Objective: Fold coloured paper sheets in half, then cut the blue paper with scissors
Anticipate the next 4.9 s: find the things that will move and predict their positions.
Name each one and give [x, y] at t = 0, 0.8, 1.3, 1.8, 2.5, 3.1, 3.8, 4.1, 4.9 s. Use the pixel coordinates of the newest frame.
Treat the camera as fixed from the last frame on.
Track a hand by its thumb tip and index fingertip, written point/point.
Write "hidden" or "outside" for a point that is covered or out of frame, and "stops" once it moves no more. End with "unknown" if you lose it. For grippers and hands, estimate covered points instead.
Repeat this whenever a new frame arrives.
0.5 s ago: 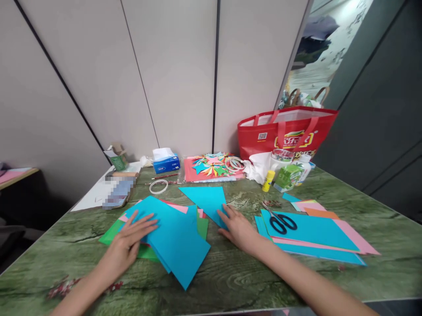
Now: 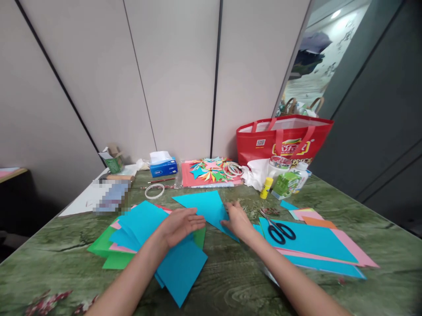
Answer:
blue paper square with diagonal crease: [208, 207] [209, 210] [210, 206] [189, 210] [204, 212] [191, 223] [200, 218] [198, 213] [203, 203]
left hand: [199, 210]/[201, 209] [191, 203]/[198, 214] [190, 205]/[200, 215] [177, 195]/[192, 200] [185, 205]/[187, 197] [187, 209]/[184, 199] [184, 209]/[184, 200] [178, 209]/[178, 203] [181, 201]/[182, 193]
right hand: [224, 224]/[224, 209] [224, 209]/[225, 201] [217, 209]/[217, 211] [205, 233]/[205, 237] [230, 198]/[228, 205] [206, 236]/[203, 205] [218, 212]/[212, 210] [226, 206]/[222, 199] [228, 201]/[226, 198]

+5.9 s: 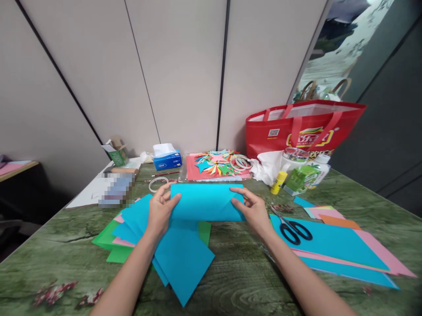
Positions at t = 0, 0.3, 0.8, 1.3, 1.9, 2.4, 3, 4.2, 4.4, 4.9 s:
blue paper square with diagonal crease: [206, 203] [208, 206] [208, 206] [208, 206] [209, 205] [210, 205] [210, 205] [210, 206] [209, 207] [209, 213]
left hand: [183, 195]/[176, 182] [180, 193]/[178, 187] [180, 192]/[178, 187] [179, 192]/[178, 188] [179, 192]/[178, 189] [179, 192]/[179, 189] [180, 192]/[179, 190] [180, 192]/[178, 190] [180, 192]/[177, 190] [180, 195]/[179, 196]
right hand: [232, 199]/[231, 191] [232, 198]/[233, 195] [232, 199]/[233, 196] [232, 198]/[235, 196] [239, 194]/[242, 188] [240, 193]/[242, 192] [239, 193]/[241, 193] [240, 193]/[243, 192] [240, 194]/[242, 192] [236, 196]/[237, 201]

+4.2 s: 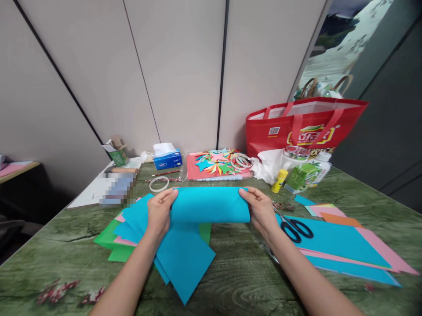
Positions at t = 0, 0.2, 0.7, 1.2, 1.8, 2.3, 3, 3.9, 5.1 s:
blue paper square with diagonal crease: [210, 205] [209, 205] [209, 211] [211, 225] [211, 225] [213, 226] [212, 225] [215, 224] [209, 229]
left hand: [180, 192]/[178, 189] [180, 192]/[177, 189] [181, 194]/[180, 196] [181, 215]/[181, 219] [184, 213]/[189, 215] [200, 219]/[211, 214] [214, 239]/[212, 214] [218, 250]/[211, 211] [175, 253]/[190, 226]
right hand: [241, 192]/[243, 190] [240, 192]/[242, 191] [236, 195]/[237, 199] [235, 209]/[237, 211] [228, 211]/[229, 211] [215, 212]/[216, 210] [216, 232]/[214, 226] [218, 243]/[221, 241] [242, 241]/[244, 239]

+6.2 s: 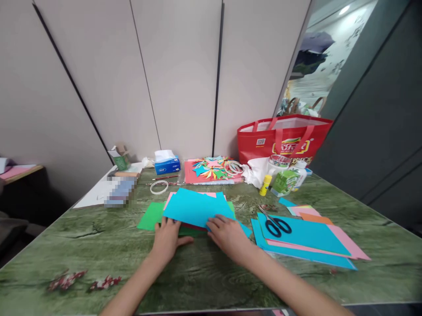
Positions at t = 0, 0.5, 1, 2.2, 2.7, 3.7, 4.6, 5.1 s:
blue paper square with diagonal crease: [198, 208] [198, 202] [193, 197] [191, 197] [192, 194] [200, 160] [188, 174] [179, 177]
black-handled scissors: [275, 225] [275, 225] hidden [223, 203] [226, 202] hidden [227, 200] [204, 221]
plain blue paper sheet: [231, 221] [220, 217] [211, 202] stops
stack of green, pink, red and blue paper: [178, 221] [186, 222] [190, 211] stops
left hand: [187, 237]/[181, 223] [164, 234]/[157, 207] [168, 208]/[159, 200] [170, 203]/[161, 191] [168, 199]/[159, 186] [192, 189]/[189, 198] [189, 192]/[190, 192] [189, 192]/[185, 186]
right hand: [211, 235]/[207, 228] [227, 235]/[216, 210] [258, 208]/[249, 204] [218, 209]/[218, 200] [219, 205]/[223, 196] unknown

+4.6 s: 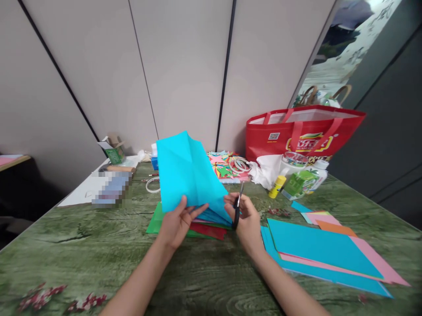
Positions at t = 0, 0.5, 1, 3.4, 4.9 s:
blue paper square with diagonal crease: [188, 174] [178, 177] [183, 177] [177, 187] [180, 187]
black-handled scissors: [237, 210] [208, 238] [212, 234] stops
left hand: [189, 195]/[190, 195] [189, 197]/[185, 188] [194, 205]/[195, 208] stops
right hand: [226, 206]/[231, 199] [200, 246]/[194, 233] [204, 235]/[198, 227] [201, 239]/[197, 231] [200, 240]/[198, 229]

